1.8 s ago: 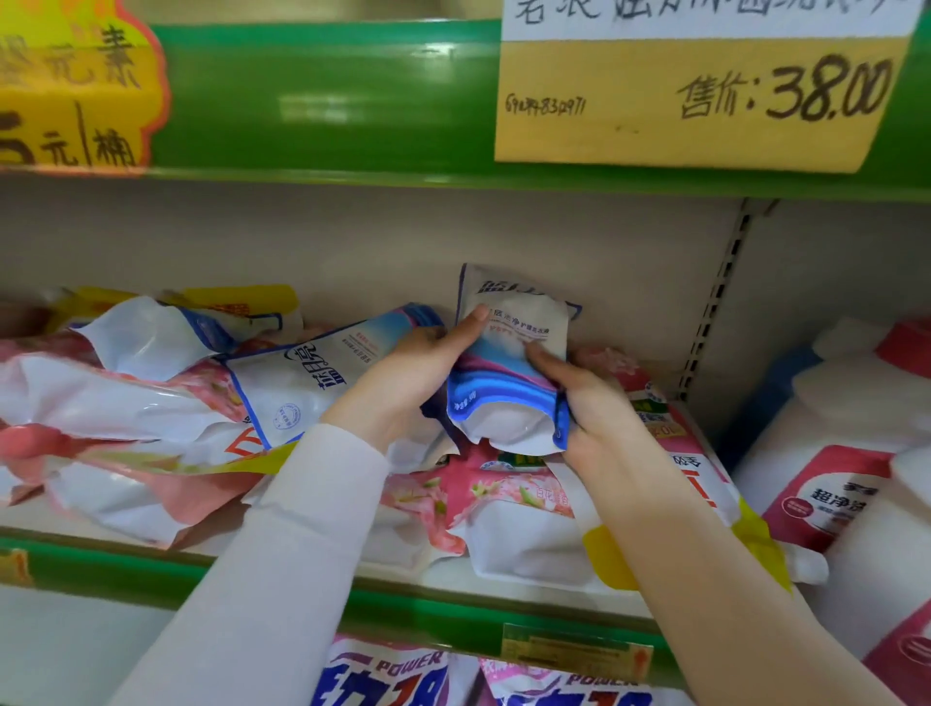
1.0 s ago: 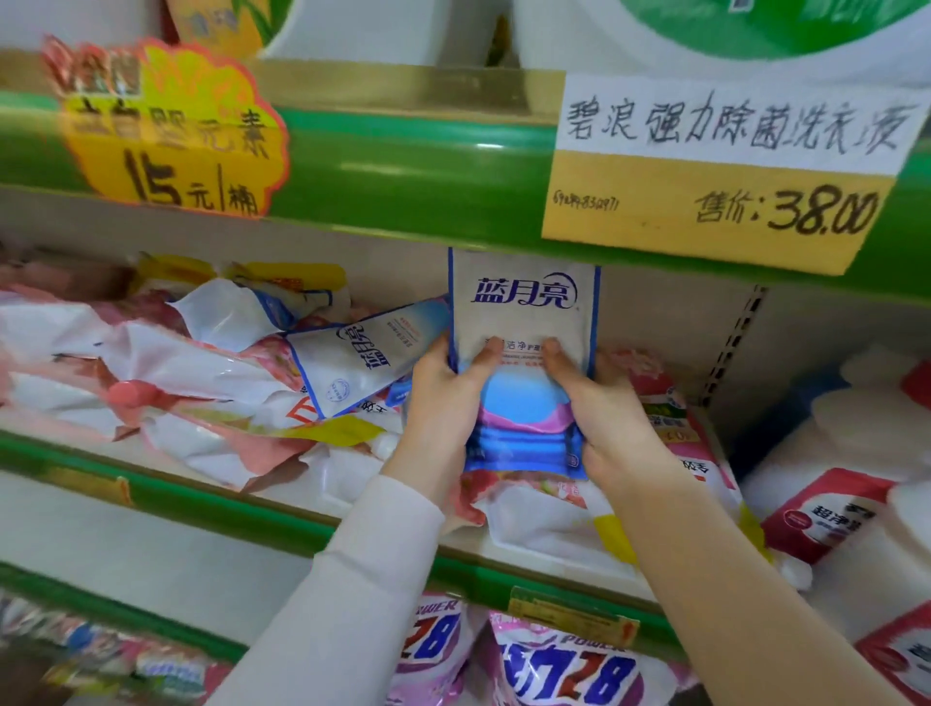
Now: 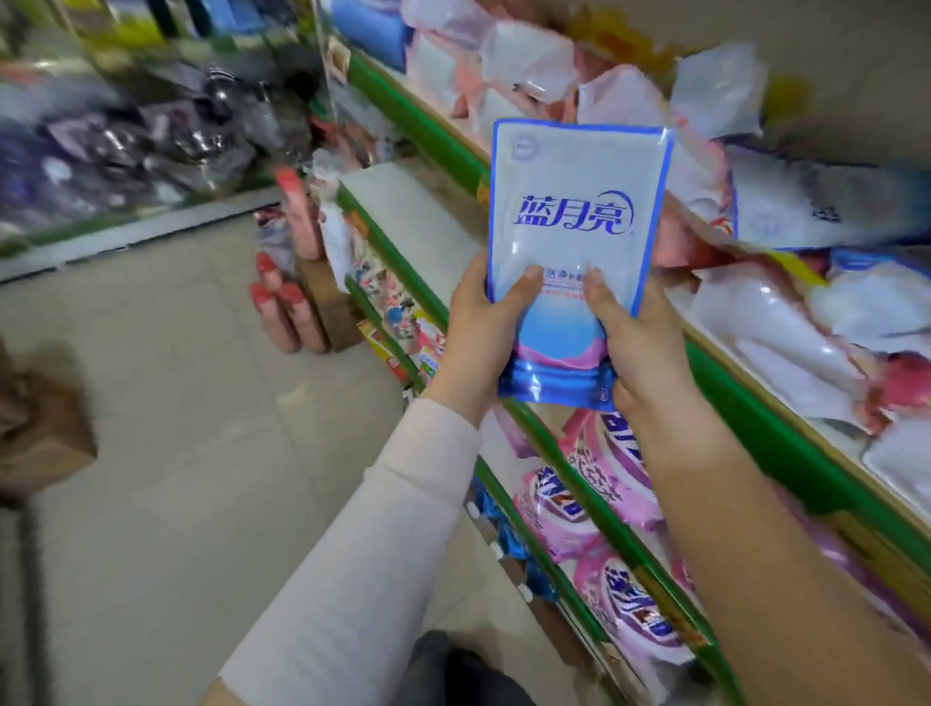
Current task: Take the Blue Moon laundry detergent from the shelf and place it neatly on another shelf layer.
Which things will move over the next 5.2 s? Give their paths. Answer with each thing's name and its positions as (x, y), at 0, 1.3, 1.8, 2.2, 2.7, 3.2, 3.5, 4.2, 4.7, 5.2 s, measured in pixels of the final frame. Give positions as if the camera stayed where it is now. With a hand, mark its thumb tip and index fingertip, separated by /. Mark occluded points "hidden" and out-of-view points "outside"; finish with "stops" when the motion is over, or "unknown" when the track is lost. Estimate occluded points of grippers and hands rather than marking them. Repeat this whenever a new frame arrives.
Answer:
Blue Moon detergent pouch, white and blue: (569, 263) outside outside hidden hidden hidden hidden hidden hidden hidden
left hand: (535, 273)/(529, 257) outside outside unknown
right hand: (580, 270)/(583, 254) outside outside unknown

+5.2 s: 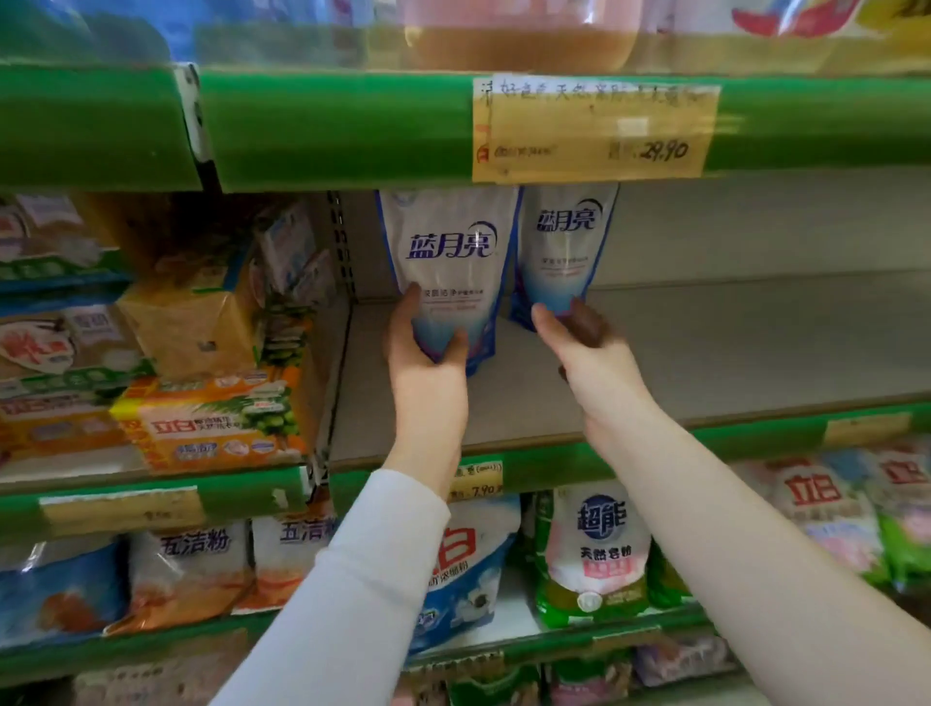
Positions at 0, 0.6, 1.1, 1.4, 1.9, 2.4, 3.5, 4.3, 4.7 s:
Blue Moon detergent pouch, white and blue: (451, 274) (506, 322) hidden hidden hidden hidden hidden hidden hidden
left hand: (461, 328)/(423, 281) (838, 674)/(851, 648) outside unknown
right hand: (531, 304)/(559, 295) outside unknown

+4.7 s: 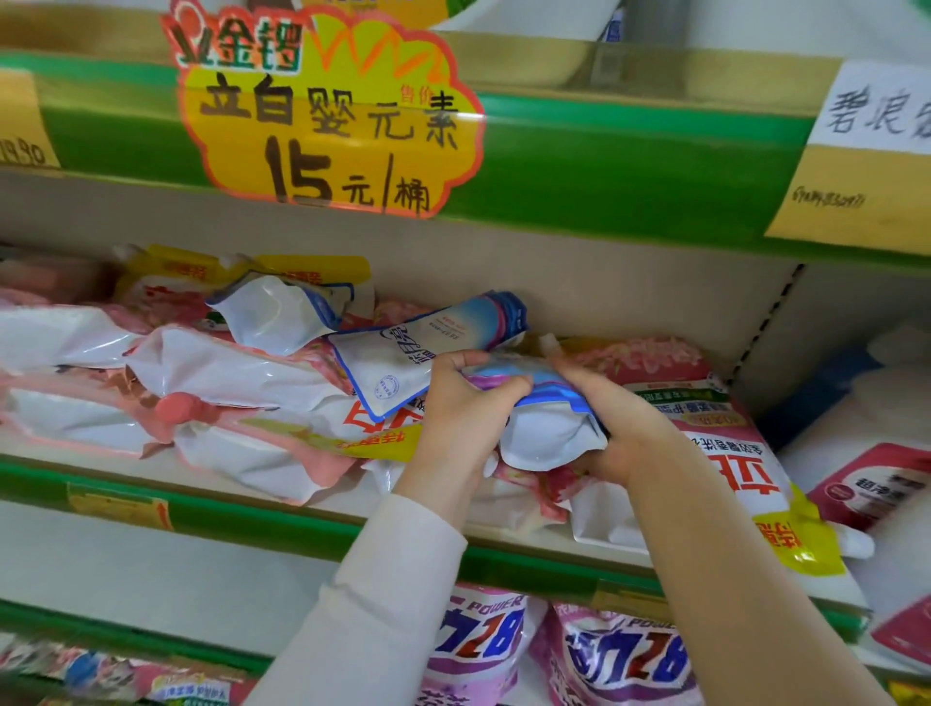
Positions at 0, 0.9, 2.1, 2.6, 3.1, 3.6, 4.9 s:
Blue Moon detergent pouch, white and blue: (537, 408) (586, 397) (498, 409) (352, 538) outside hidden hidden
left hand: (531, 371)/(494, 348) (571, 359)/(595, 377) (495, 419)/(488, 374) (352, 547)/(327, 503) outside unknown
right hand: (543, 356)/(518, 380) (616, 410)/(614, 369) (537, 442)/(549, 372) (393, 527)/(405, 481) outside unknown

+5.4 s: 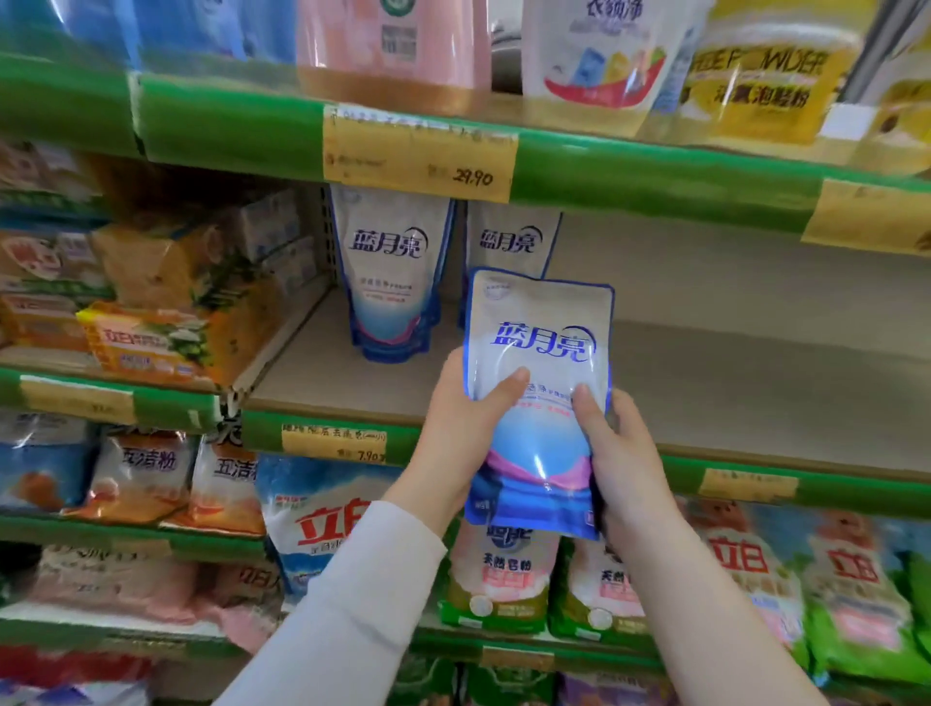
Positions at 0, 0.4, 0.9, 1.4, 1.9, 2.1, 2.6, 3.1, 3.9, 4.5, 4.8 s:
Blue Moon detergent pouch, white and blue: (535, 400) (513, 300) (512, 274) (510, 278) (508, 275) (506, 275) (506, 276) (499, 276) hidden hidden hidden
left hand: (523, 375)/(506, 350) (508, 278)/(500, 263) (500, 275)/(492, 249) (499, 287)/(484, 252) (496, 313)/(476, 274) (494, 313)/(475, 274) (490, 324)/(465, 288) (498, 346)/(478, 314) outside unknown
right hand: (576, 387)/(568, 384) (539, 287)/(538, 295) (531, 277)/(541, 269) (526, 286)/(539, 278) (505, 312)/(526, 288) (504, 311)/(525, 286) (507, 319)/(550, 293) (581, 352)/(656, 345) outside unknown

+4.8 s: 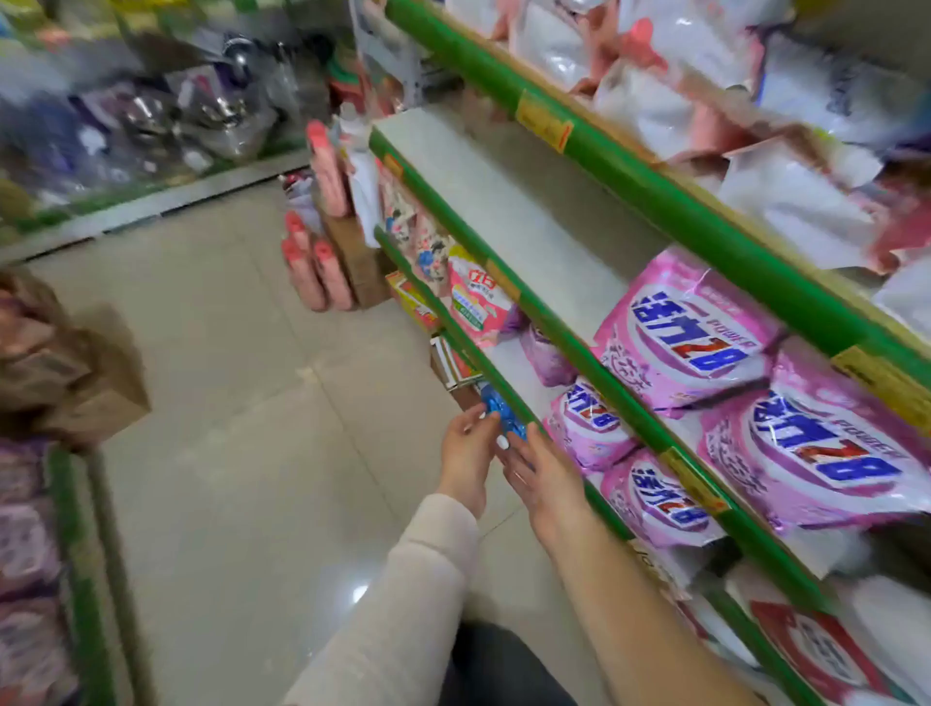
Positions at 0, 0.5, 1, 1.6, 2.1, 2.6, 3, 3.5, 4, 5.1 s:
Blue Moon detergent pouch, white and blue: (851, 99) (851, 99) (851, 99) (847, 113) (862, 106) (857, 115) (859, 122) (859, 84) (889, 101) (457, 293)
left hand: (496, 419)/(494, 408) (604, 226)/(600, 215) (835, 20)/(836, 2) (829, 33)/(813, 37) (838, 25)/(824, 20) outside/(834, 65) (843, 74)/(819, 90) (918, 22)/(856, 23) (909, 58)/(891, 32) (440, 270)/(437, 253)
right hand: (525, 426)/(509, 423) (664, 280)/(657, 283) outside outside outside (882, 78)/(885, 86) (892, 73)/(884, 81) (902, 22)/(928, 60) outside/(905, 64) (462, 275)/(454, 262)

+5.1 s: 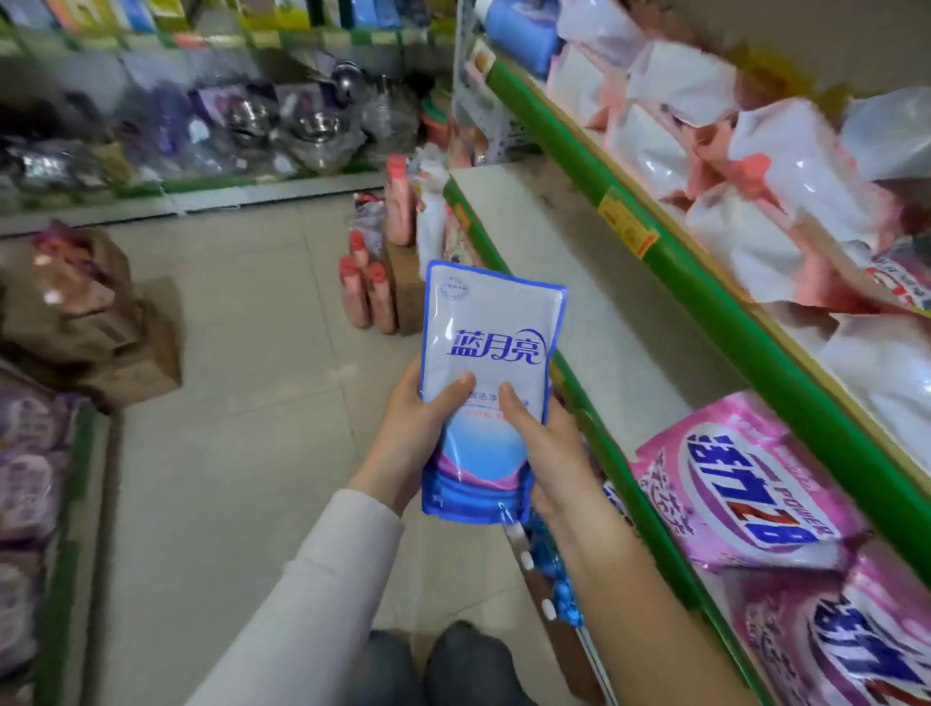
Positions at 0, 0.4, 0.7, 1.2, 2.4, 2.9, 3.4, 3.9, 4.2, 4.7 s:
Blue Moon detergent pouch, white and blue: (487, 393) (235, 491) (145, 607) outside hidden hidden hidden hidden hidden hidden
left hand: (473, 380)/(475, 358) (203, 498)/(200, 475) (113, 624)/(110, 602) outside unknown
right hand: (496, 387)/(490, 369) (239, 487)/(247, 474) (138, 602)/(146, 587) outside unknown

